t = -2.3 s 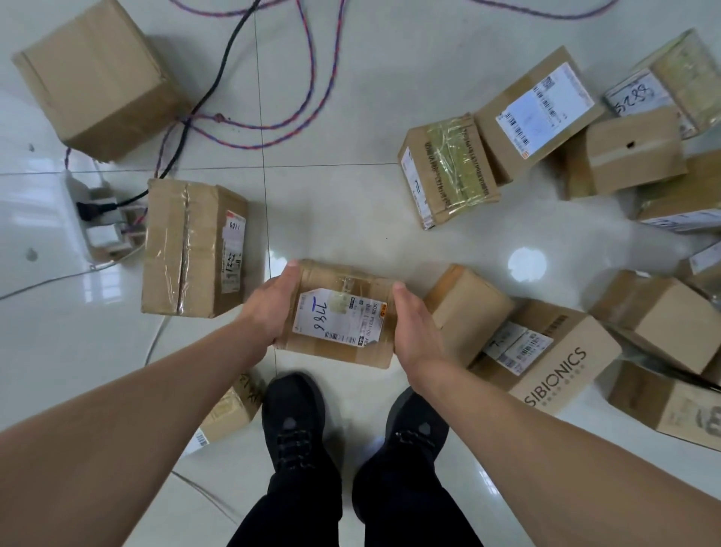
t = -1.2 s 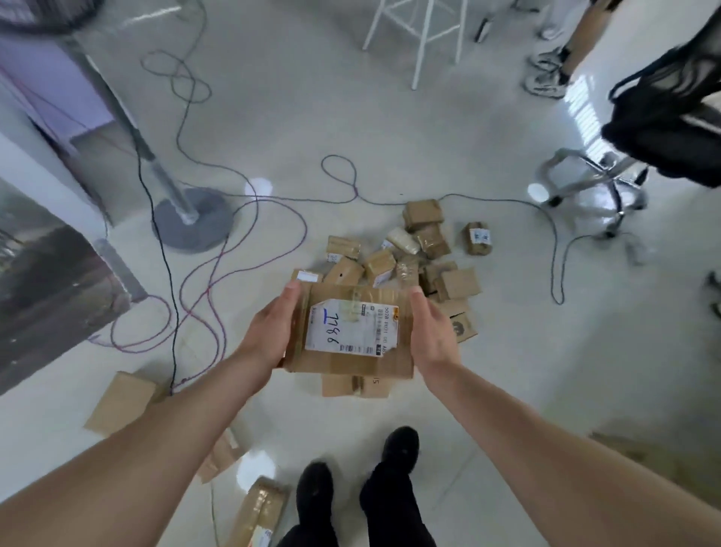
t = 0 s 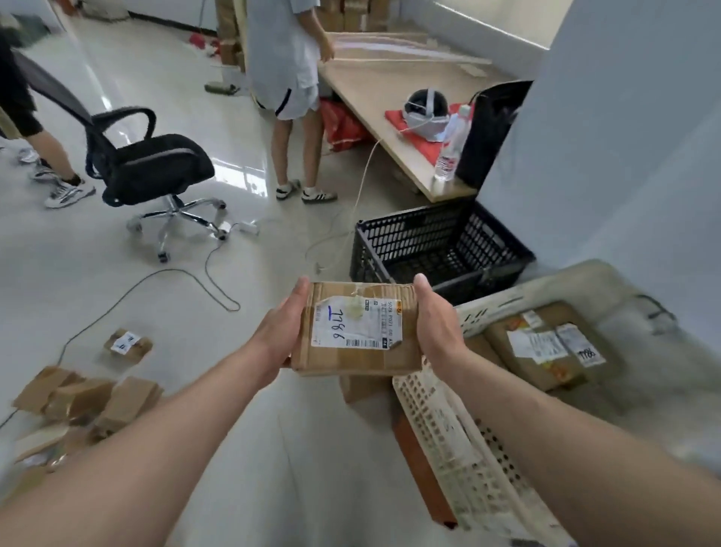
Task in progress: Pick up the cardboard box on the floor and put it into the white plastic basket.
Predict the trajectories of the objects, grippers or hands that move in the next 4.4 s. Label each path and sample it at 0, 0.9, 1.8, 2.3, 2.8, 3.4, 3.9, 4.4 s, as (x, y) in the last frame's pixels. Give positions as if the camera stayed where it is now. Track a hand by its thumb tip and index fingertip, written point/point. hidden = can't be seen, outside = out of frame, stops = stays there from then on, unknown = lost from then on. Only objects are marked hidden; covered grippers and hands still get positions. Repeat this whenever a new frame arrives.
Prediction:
taped cardboard box with blue-marked 7786 label: (358, 328) (543, 335) (618, 372) (645, 387) (648, 390) (633, 392) (624, 398) (622, 394)
left hand: (302, 276)/(329, 303) (517, 277)/(522, 309) (605, 340)/(581, 354) (618, 391)/(624, 395) (615, 398)/(614, 399) (607, 399)/(609, 402) (601, 403)/(609, 402) (597, 389)/(602, 384)
right hand: (420, 270)/(394, 305) (627, 325)/(581, 346) (643, 373)/(649, 369) (657, 383)/(671, 366) (656, 358)/(663, 359) (624, 382)/(642, 369) (590, 404)/(613, 386) (598, 389)/(625, 382)

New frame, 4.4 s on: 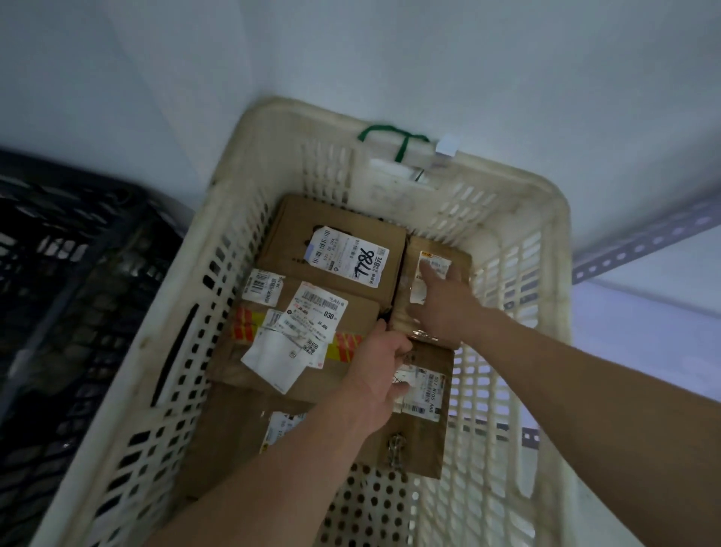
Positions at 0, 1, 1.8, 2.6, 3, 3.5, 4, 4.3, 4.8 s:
taped cardboard box with blue-marked 7786 label: (431, 288) (436, 308) stops
left hand: (410, 351)/(408, 320) outside unknown
right hand: (406, 306)/(423, 259) outside/(81, 475) unknown

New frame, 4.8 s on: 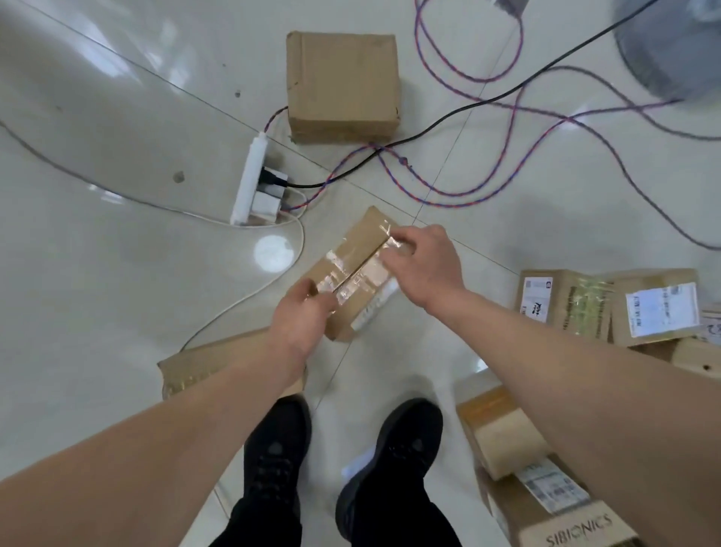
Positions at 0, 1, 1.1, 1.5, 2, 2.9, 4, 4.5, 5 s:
long cardboard box with 1100 label: (355, 274) (474, 314) (564, 315) hidden hidden hidden hidden hidden hidden
left hand: (333, 302)/(336, 296) (483, 276)/(445, 290) (641, 258)/(554, 293) unknown
right hand: (377, 251)/(385, 236) (579, 306)/(550, 321) outside/(685, 349) unknown

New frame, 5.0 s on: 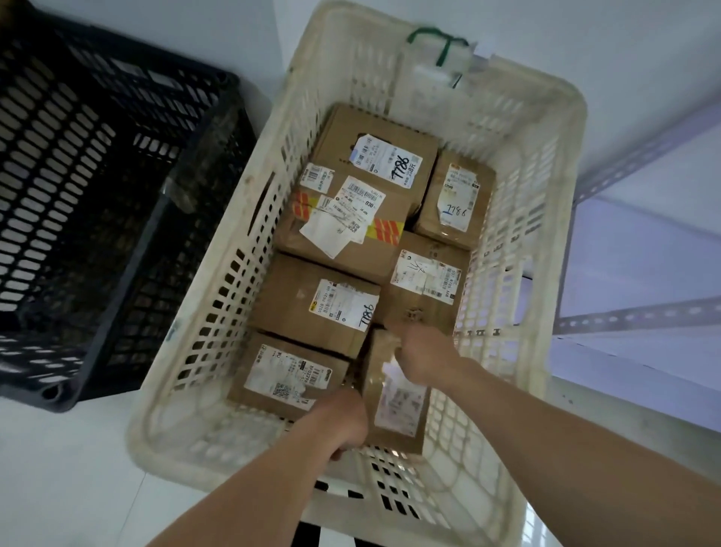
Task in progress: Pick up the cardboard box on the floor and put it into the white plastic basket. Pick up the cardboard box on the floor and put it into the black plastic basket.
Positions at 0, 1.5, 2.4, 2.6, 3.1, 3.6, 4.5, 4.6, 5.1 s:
long cardboard box with 1100 label: (397, 395) (397, 409) (397, 409) (397, 409) hidden hidden hidden hidden hidden
left hand: (350, 421)/(349, 414) (329, 351)/(311, 302) outside outside unknown
right hand: (406, 349)/(389, 330) (326, 311)/(351, 268) outside outside unknown

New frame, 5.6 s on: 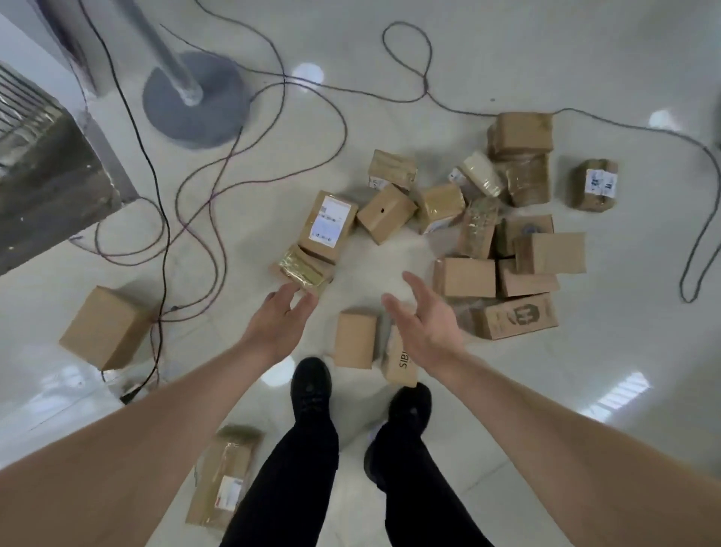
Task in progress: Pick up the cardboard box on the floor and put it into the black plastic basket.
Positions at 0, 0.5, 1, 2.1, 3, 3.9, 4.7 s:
small cardboard box with blue-cornered white label: (356, 339) (354, 339) (351, 320) (388, 287) hidden hidden hidden
left hand: (314, 287)/(303, 280) (344, 302)/(340, 310) (334, 294)/(347, 310) (358, 243)/(378, 264) unknown
right hand: (386, 289)/(407, 269) (365, 301)/(368, 314) (371, 311)/(367, 323) (446, 272)/(432, 286) unknown

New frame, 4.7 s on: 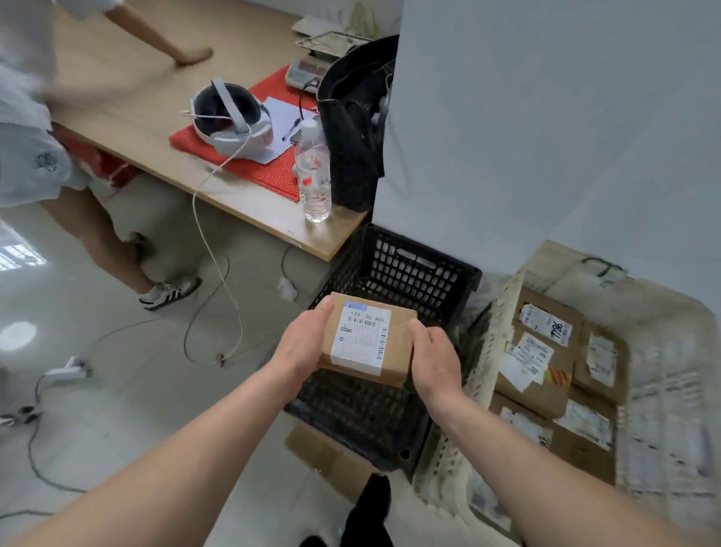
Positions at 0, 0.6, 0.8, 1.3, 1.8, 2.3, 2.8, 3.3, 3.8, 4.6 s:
small cardboard box with blue-cornered white label: (367, 338) (385, 301) (387, 292) (376, 288) (380, 287) (379, 289) (379, 289) (379, 289) (379, 289) hidden
left hand: (330, 293)/(352, 323) (373, 276)/(369, 286) (378, 273)/(376, 278) (377, 282)/(370, 280) (377, 284)/(374, 280) (368, 281)/(357, 272) (350, 287)/(339, 274) (315, 316)/(301, 296) outside unknown
right hand: (414, 318)/(408, 339) (405, 289)/(414, 298) (402, 283)/(406, 289) (378, 294)/(390, 287) (379, 287)/(394, 284) (387, 284)/(395, 272) (403, 289)/(420, 271) (353, 299)/(376, 271) outside/(165, 463) unknown

